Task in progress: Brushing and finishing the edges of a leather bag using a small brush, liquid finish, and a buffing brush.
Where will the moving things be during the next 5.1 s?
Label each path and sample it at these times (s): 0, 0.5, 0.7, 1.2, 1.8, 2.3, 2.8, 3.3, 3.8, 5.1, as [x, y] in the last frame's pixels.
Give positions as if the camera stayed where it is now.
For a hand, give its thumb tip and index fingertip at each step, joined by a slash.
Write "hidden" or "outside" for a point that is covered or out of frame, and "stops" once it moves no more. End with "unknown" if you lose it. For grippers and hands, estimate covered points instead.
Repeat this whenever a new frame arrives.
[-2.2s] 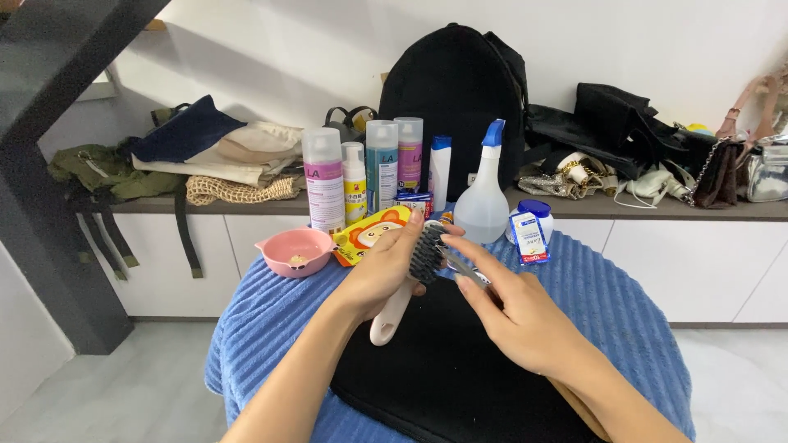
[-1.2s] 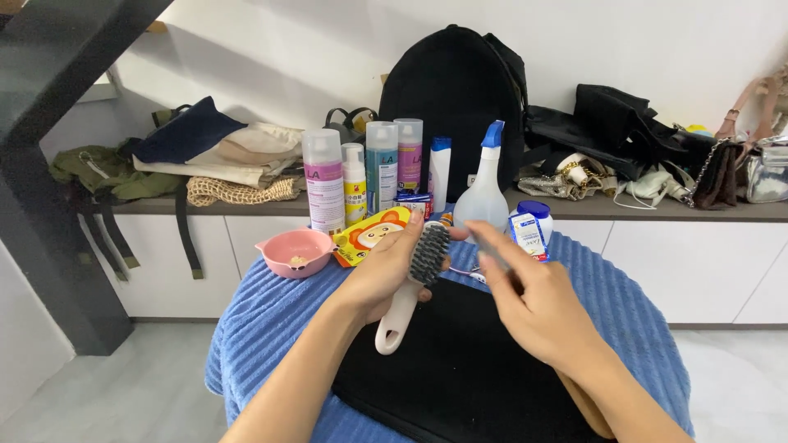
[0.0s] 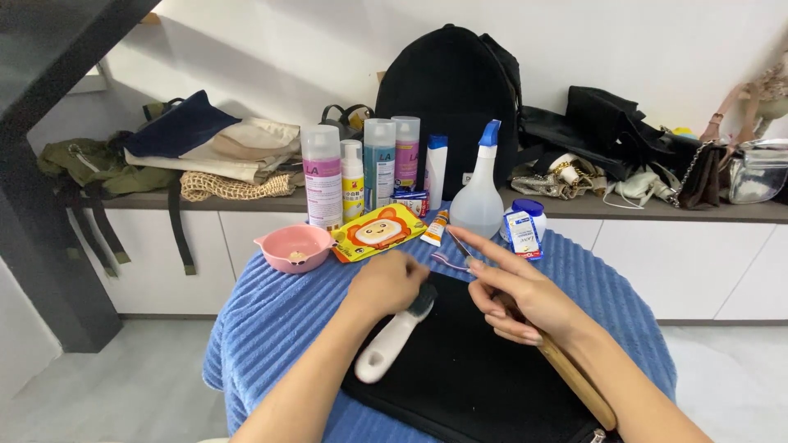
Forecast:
white and orange brush with dark bristles: [398, 330] [399, 329] [399, 329] [399, 329] [399, 329] [399, 329] [399, 329] [399, 329] [399, 329] [410, 310]
knife with wooden handle: [537, 332] [536, 326] [535, 325] [533, 326] [527, 332] [522, 333] [517, 327] [508, 325] stops
left hand: [425, 270]/[422, 277] [443, 259]/[447, 219] [440, 262]/[446, 227] [443, 253]/[447, 224] [444, 240]/[446, 237] [417, 226]/[417, 251] [416, 379]/[436, 424] outside outside [445, 308]/[437, 294]
right hand: [475, 264]/[446, 234] [481, 257]/[457, 238] [482, 255]/[458, 243] [475, 263]/[451, 239] [470, 268]/[444, 244] [472, 269]/[450, 249] [471, 266]/[453, 245] [465, 273]/[449, 253] [472, 276]/[458, 259] [468, 288]/[443, 263]

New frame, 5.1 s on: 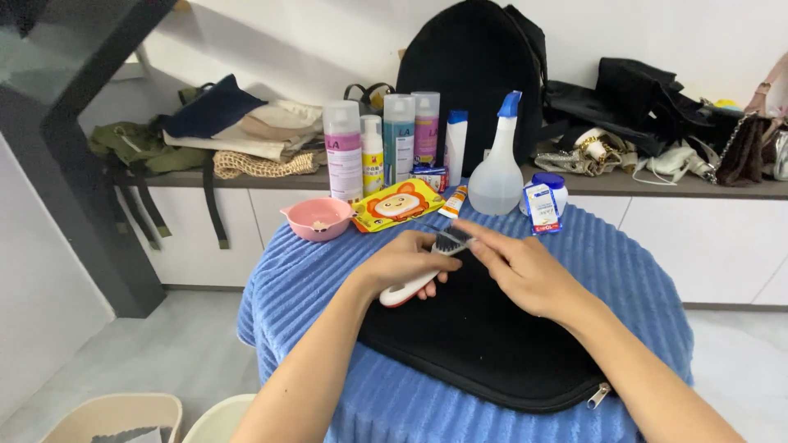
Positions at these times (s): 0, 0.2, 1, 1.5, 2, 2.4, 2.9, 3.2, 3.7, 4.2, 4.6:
white and orange brush with dark bristles: [426, 268] [428, 268] [428, 271] [429, 268] [407, 238] [415, 249] [430, 266] stops
knife with wooden handle: [523, 277] [504, 268] [500, 271] [525, 262] [526, 257] [517, 264] [539, 276] stops
left hand: [460, 267]/[454, 257] [465, 269]/[462, 256] [462, 272]/[459, 254] [460, 268]/[444, 247] [430, 221]/[407, 205] [444, 237]/[426, 217] [462, 263]/[449, 241] [464, 265]/[448, 242] stops
right hand: [481, 246]/[458, 224] [476, 256]/[459, 222] [473, 264]/[455, 232] [480, 235]/[462, 216] [486, 245]/[469, 225] [482, 251]/[463, 223] [479, 254]/[460, 228] stops

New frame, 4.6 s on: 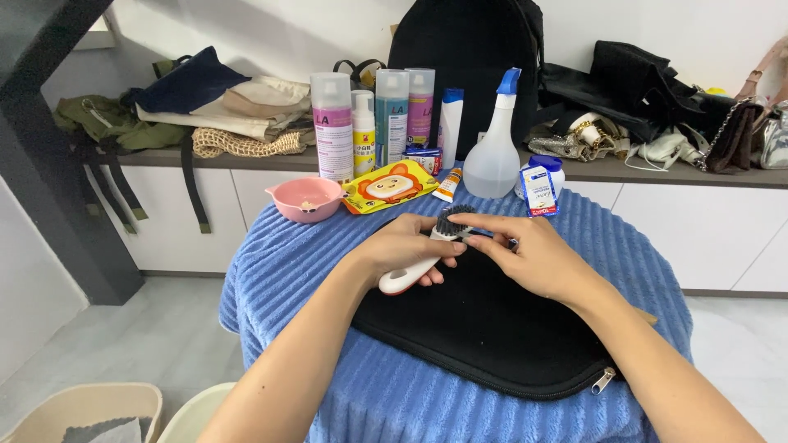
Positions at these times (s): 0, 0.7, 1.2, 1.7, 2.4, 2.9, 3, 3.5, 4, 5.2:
right hand: [475, 240]/[457, 217] [474, 236]/[456, 216] [477, 232]/[460, 211] [474, 236]/[455, 217] [476, 230]/[457, 214] [478, 224]/[459, 210] [475, 226]/[457, 210] [473, 237]/[455, 213] [473, 234]/[456, 213] [474, 215]/[461, 206]

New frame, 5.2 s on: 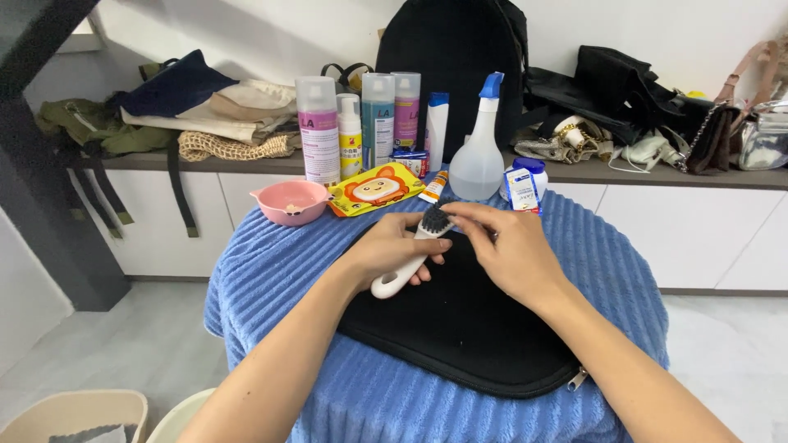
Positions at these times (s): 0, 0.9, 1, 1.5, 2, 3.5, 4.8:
white and orange brush with dark bristles: [412, 253] [411, 243] [410, 243] [413, 237] stops
left hand: [448, 245]/[433, 224] [437, 232]/[423, 207] [437, 233]/[424, 207] [428, 212]/[440, 216] [431, 211]/[436, 218] [423, 222]/[436, 201] [432, 222]/[438, 203]
right hand: [457, 218]/[444, 209] [454, 235]/[437, 217] [453, 236]/[436, 217] [450, 239]/[431, 216] [450, 243]/[432, 219] [454, 229]/[441, 210] [458, 232]/[441, 213]

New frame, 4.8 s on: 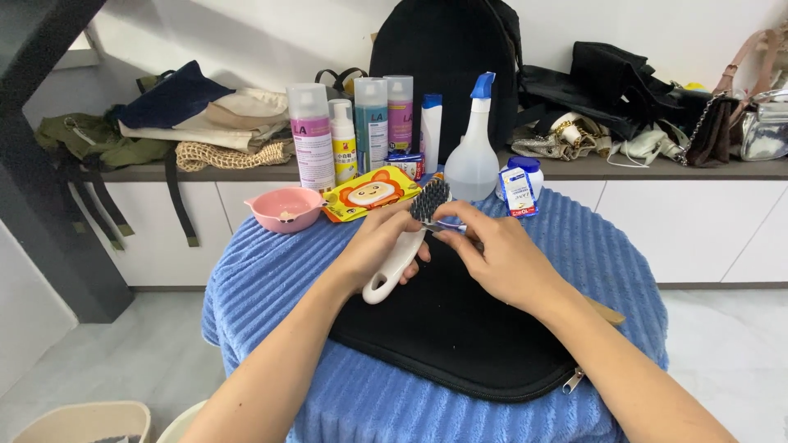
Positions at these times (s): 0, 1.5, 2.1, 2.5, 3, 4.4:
white and orange brush with dark bristles: [408, 242] [412, 248] [407, 243] [409, 241] [405, 237] [416, 220]
left hand: [422, 225]/[429, 206] [428, 232]/[437, 203] [424, 226]/[425, 194] [431, 239]/[431, 194] [426, 244]/[426, 186] [439, 247]/[419, 168]

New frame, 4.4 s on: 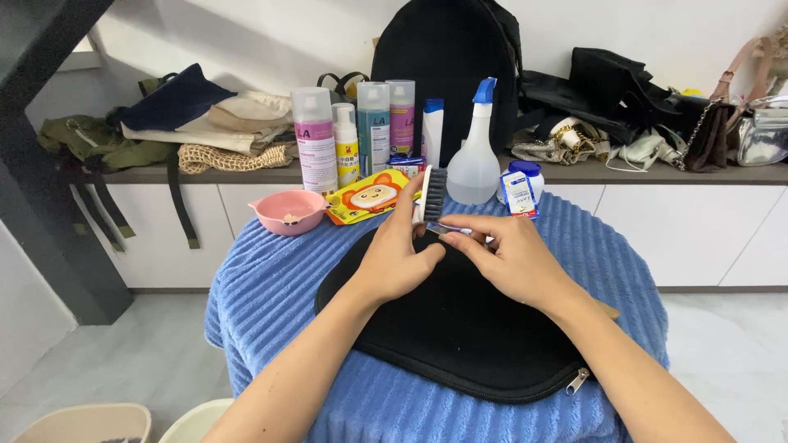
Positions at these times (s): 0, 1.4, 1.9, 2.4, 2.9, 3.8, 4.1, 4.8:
white and orange brush with dark bristles: [421, 221] [437, 224] [439, 220] [440, 219] [432, 213] [438, 223] [437, 222] [432, 219]
knife with wooden handle: [520, 260] [526, 251] [531, 253] stops
left hand: [443, 248]/[424, 170] [451, 233]/[437, 181] [452, 236]/[428, 179] [462, 237]/[432, 179] [451, 230]/[434, 176] [459, 237]/[444, 186] [457, 236]/[438, 180] [445, 230]/[433, 178]
right hand: [454, 237]/[442, 218] [465, 219]/[456, 198] [470, 207]/[458, 190] [481, 200]/[467, 183] [469, 219]/[463, 193] [477, 207]/[461, 190] [468, 210]/[451, 197] [465, 211]/[453, 198]

